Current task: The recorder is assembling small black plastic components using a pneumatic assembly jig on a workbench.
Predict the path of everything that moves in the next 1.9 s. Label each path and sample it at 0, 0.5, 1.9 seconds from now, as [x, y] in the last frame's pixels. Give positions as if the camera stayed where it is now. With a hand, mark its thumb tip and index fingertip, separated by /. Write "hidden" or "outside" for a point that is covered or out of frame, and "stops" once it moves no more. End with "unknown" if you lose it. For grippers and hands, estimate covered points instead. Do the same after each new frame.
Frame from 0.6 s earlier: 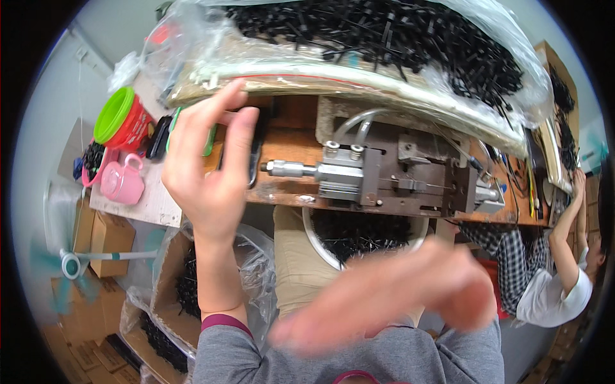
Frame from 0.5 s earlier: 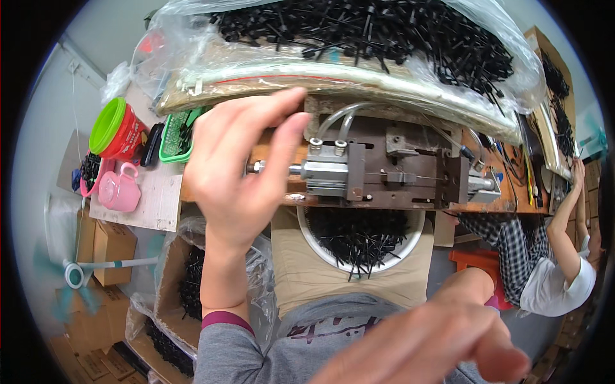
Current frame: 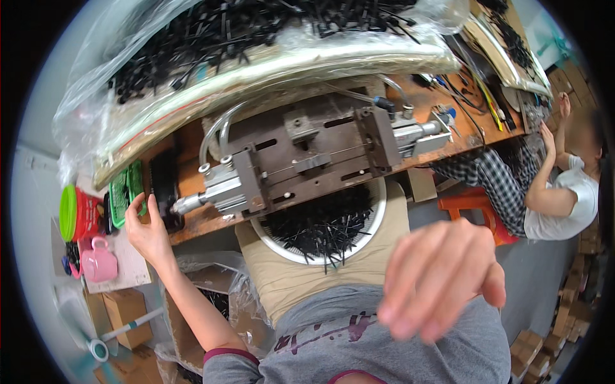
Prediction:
left hand: [149, 194]/[139, 195] [173, 181]/[145, 169] [317, 148]/[300, 101]
right hand: [510, 312]/[421, 343] [397, 314]/[354, 292] [344, 139]/[309, 116]

